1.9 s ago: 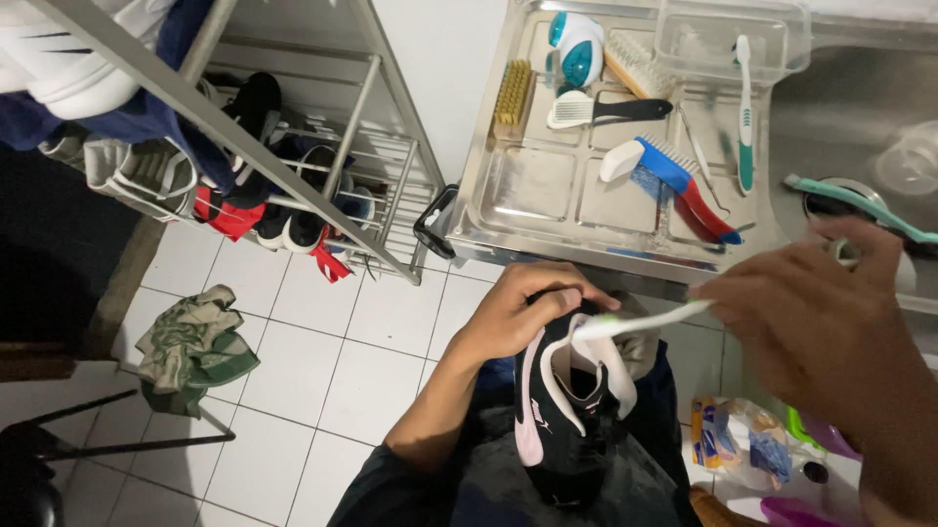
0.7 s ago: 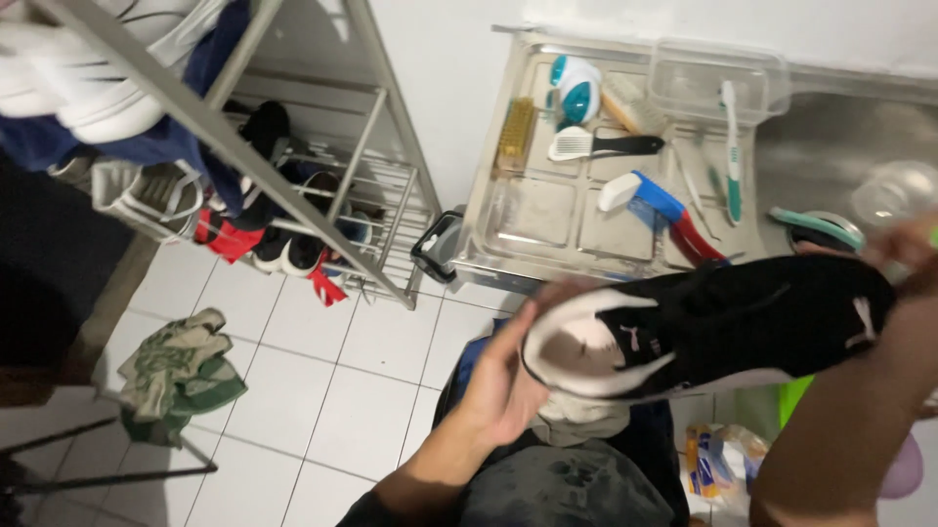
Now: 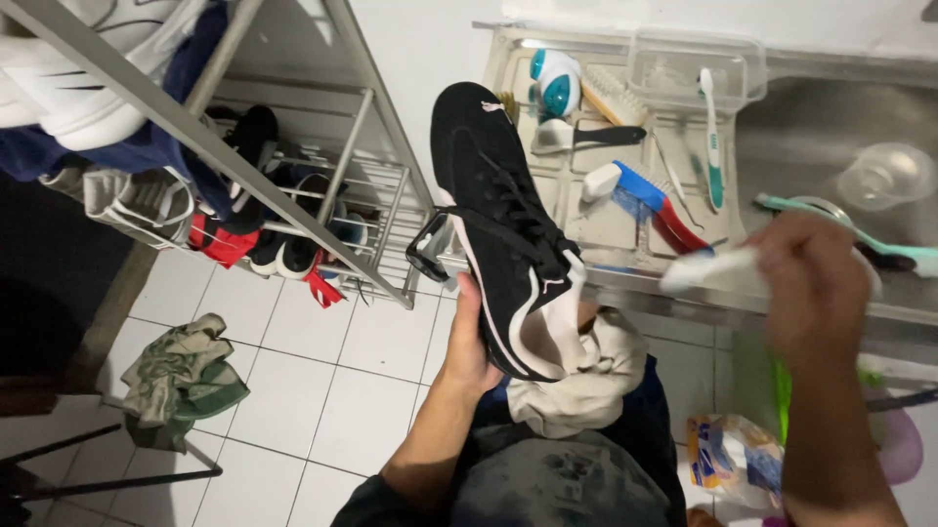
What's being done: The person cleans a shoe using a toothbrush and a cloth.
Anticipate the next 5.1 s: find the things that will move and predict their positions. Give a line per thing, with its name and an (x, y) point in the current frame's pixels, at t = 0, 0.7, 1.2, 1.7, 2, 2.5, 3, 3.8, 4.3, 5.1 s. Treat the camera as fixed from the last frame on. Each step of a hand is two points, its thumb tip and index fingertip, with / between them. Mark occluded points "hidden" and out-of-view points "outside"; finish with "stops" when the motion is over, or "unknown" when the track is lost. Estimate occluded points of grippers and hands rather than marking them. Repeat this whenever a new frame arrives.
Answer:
black and pink sneaker: (509, 231) (514, 236) (529, 247) (536, 250) (500, 237) (464, 225) (478, 225) (491, 227) (500, 231) (523, 236)
white and green toothbrush: (762, 263) (678, 314) (673, 303) (672, 316) (685, 328) (673, 362) (660, 360) (664, 373) (666, 380) (666, 349)
left hand: (464, 278)/(527, 254) (478, 280)/(516, 242) (489, 281)/(544, 258) (494, 287)/(548, 269) (465, 282)/(522, 258) (440, 280)/(472, 238) (448, 274)/(483, 236) (462, 274)/(484, 226) (471, 276)/(498, 234) (474, 268)/(541, 259)
right hand: (774, 244)/(756, 257) (663, 291)/(685, 315) (660, 279)/(679, 300) (668, 286)/(692, 320) (671, 299)/(705, 335) (655, 368)/(647, 348) (642, 365)/(647, 356) (619, 379)/(631, 366) (645, 394)/(647, 370) (659, 352)/(669, 354)

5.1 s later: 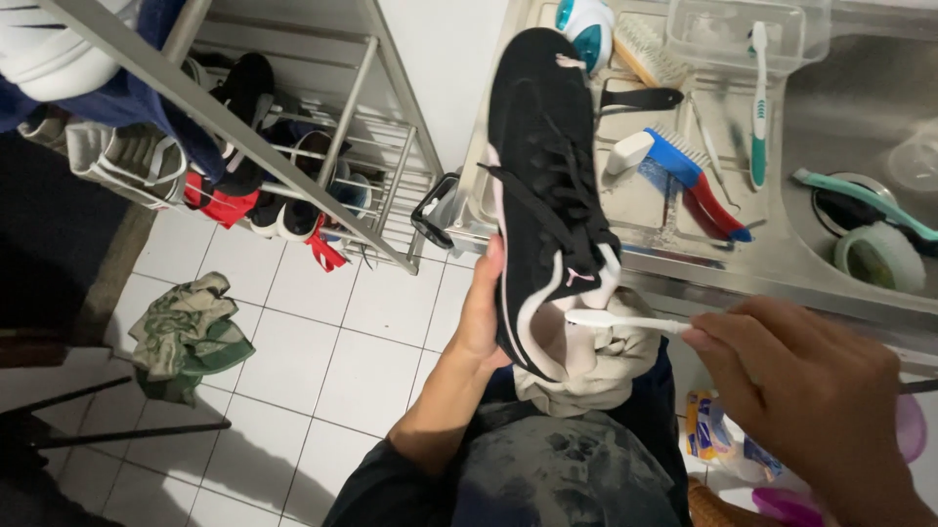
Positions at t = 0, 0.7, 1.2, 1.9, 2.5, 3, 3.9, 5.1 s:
black and pink sneaker: (550, 202) (560, 210) (540, 199) (538, 196) (479, 179) (516, 186) (537, 205) (555, 207)
white and green toothbrush: (701, 331) (696, 333) (703, 372) (690, 368) (675, 359) (704, 364) (682, 303) (678, 315)
left hand: (494, 236)/(568, 228) (512, 249)/(566, 226) (500, 246)/(534, 205) (499, 242)/(530, 202) (466, 235)/(480, 180) (499, 259)/(498, 184) (479, 236)/(576, 238) (504, 237)/(575, 230)
right hand: (692, 334)/(702, 336) (671, 340)/(693, 347) (712, 399)/(694, 379) (663, 371)/(680, 379) (658, 358)/(671, 361) (685, 386)/(675, 376) (686, 294)/(690, 315) (672, 288)/(682, 309)

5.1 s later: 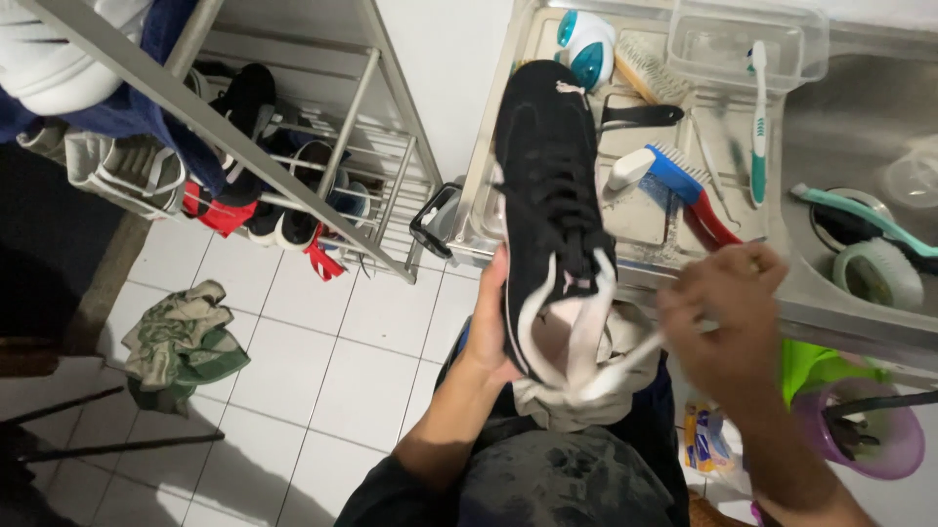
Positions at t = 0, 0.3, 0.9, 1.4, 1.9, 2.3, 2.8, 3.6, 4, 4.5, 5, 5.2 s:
white and green toothbrush: (674, 329) (706, 301) (702, 308) (702, 319) (705, 308) (712, 302) (719, 316) (687, 325) (704, 325) (702, 330) (703, 332) (713, 330)
left hand: (503, 250)/(573, 243) (506, 251)/(575, 241) (522, 258)/(579, 238) (521, 253)/(579, 235) (523, 254)/(580, 237) (507, 250)/(577, 245) (505, 247)/(576, 240) (501, 264)/(547, 236) (501, 261)/(548, 231) (515, 266)/(549, 230) (527, 268)/(545, 212) (521, 266)/(542, 209)
right hand: (668, 302)/(679, 323) (703, 268)/(719, 293) (682, 287)/(703, 310) (695, 281)/(714, 302) (694, 281)/(720, 310) (716, 262)/(720, 303) (737, 280)/(739, 312) (690, 300)/(702, 329) (718, 293)/(727, 332) (700, 295)/(715, 347) (701, 309)/(723, 339) (714, 297)/(733, 336)

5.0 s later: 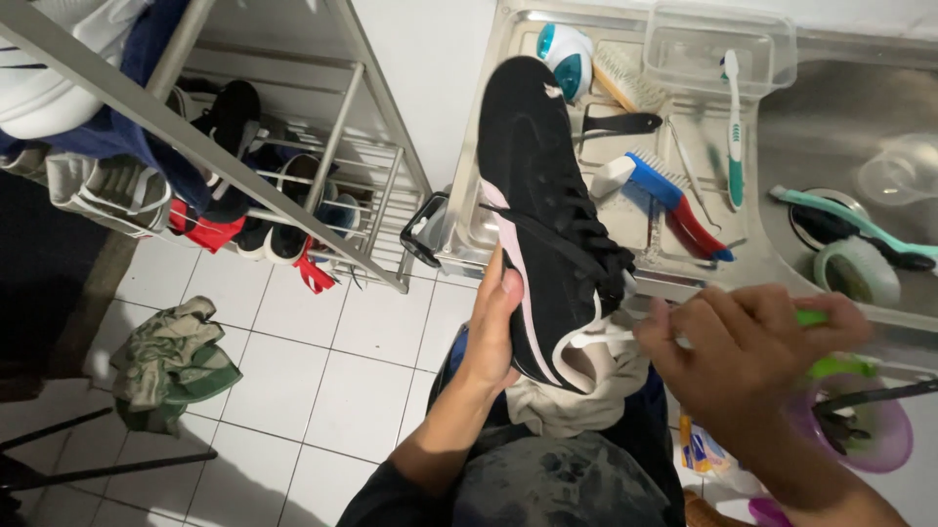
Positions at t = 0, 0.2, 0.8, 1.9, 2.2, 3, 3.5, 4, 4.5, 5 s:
black and pink sneaker: (545, 222) (532, 219) (540, 213) (521, 210) (458, 203) (486, 186) (478, 199) (489, 196) (482, 190) (503, 201)
white and green toothbrush: (689, 329) (698, 326) (698, 345) (693, 343) (758, 347) (880, 87) (820, 94) (868, 73) (844, 105) (684, 344)
left hand: (512, 272)/(529, 217) (506, 270)/(525, 214) (514, 275)/(520, 209) (501, 273)/(502, 205) (428, 259)/(483, 219) (452, 232)/(503, 203) (445, 243)/(520, 201) (458, 248)/(513, 210) (448, 239)/(499, 208) (459, 249)/(522, 224)
right hand: (686, 307)/(708, 335) (696, 294)/(717, 332) (685, 306)/(699, 361) (679, 305)/(696, 344) (775, 292)/(768, 342) (868, 88)/(878, 88) (825, 84)/(823, 99) (862, 79)/(870, 89) (850, 93)/(843, 117) (700, 388)/(676, 339)

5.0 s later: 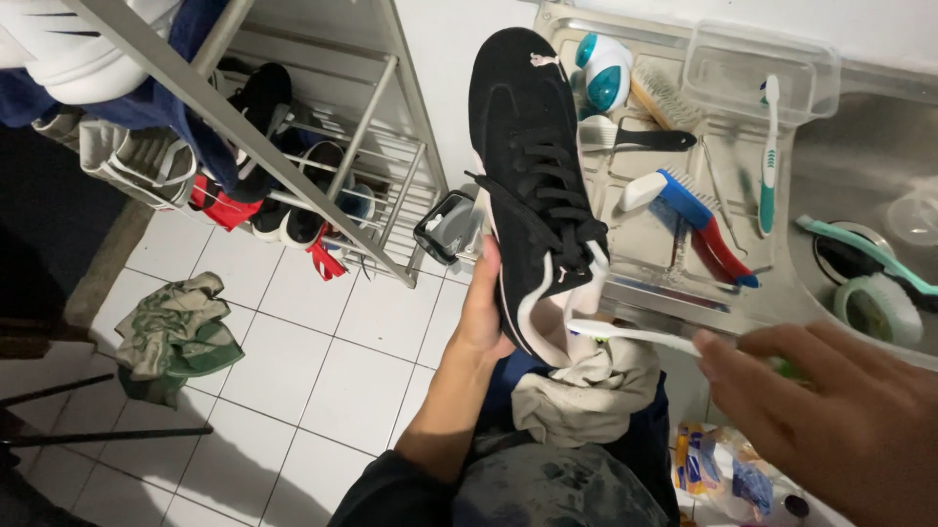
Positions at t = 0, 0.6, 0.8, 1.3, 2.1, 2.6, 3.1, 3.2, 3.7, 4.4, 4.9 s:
black and pink sneaker: (536, 195) (561, 203) (560, 205) (533, 197) (473, 184) (465, 182) (483, 186) (481, 190) (517, 207) (508, 188) (501, 187)
white and green toothbrush: (706, 350) (686, 372) (694, 379) (679, 383) (669, 367) (652, 380) (747, 388) (721, 398) (673, 404) (666, 380) (689, 377)
left hand: (489, 238)/(552, 220) (523, 270)/(536, 205) (527, 284)/(540, 205) (508, 260)/(514, 200) (459, 226)/(475, 187) (447, 228)/(482, 191) (449, 262)/(518, 212) (454, 269)/(516, 214) (502, 298)/(507, 210) (493, 258)/(502, 199) (476, 239)/(517, 213)
right hand: (718, 394)/(699, 344) (667, 467)/(667, 372) (684, 446)/(675, 378) (654, 480)/(657, 380) (680, 380)/(670, 361) (660, 392)/(656, 379) (740, 398)/(743, 378) (714, 414)/(711, 382) (673, 428)/(648, 387) (681, 404)/(648, 368) (694, 402)/(676, 363)

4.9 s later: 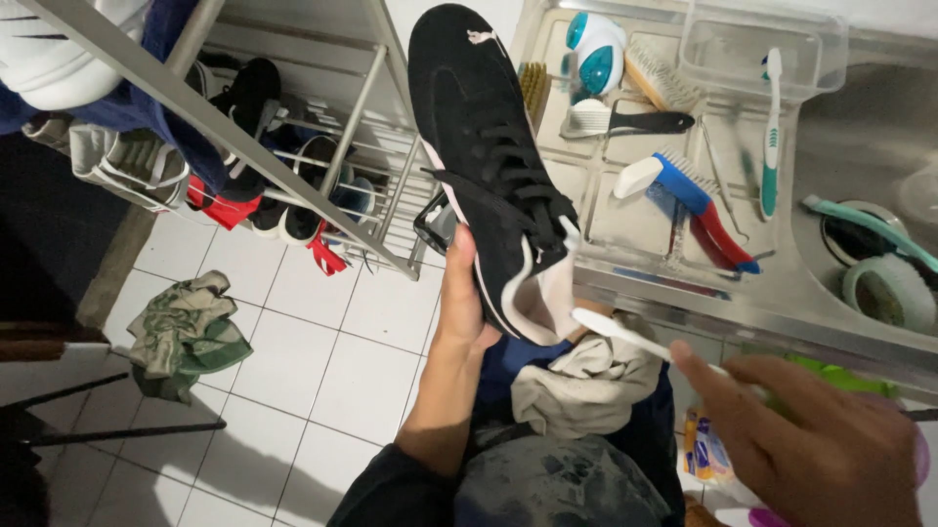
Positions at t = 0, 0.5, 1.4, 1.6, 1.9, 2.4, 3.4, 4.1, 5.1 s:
black and pink sneaker: (492, 173) (540, 191) (586, 199) (589, 206) (598, 208) (597, 211) (591, 210) (549, 187) (563, 195)
white and green toothbrush: (692, 363) (714, 333) (688, 347) (709, 338) (719, 341) (698, 356) (727, 330) (706, 337) (720, 309)
left hand: (467, 227)/(511, 198) (493, 226)/(557, 213) (538, 234)/(599, 227) (542, 235)/(595, 223) (555, 239)/(592, 219) (553, 229)/(601, 222) (549, 231)/(585, 210) (522, 235)/(531, 185) (537, 240)/(532, 188)
right hand: (697, 388)/(677, 349) (702, 326)/(704, 337) (678, 314)/(706, 356) (716, 299)/(734, 343) (724, 298)/(758, 351) (702, 310)/(731, 355) (737, 289)/(758, 336) (702, 306)/(716, 344) (740, 269)/(747, 325)

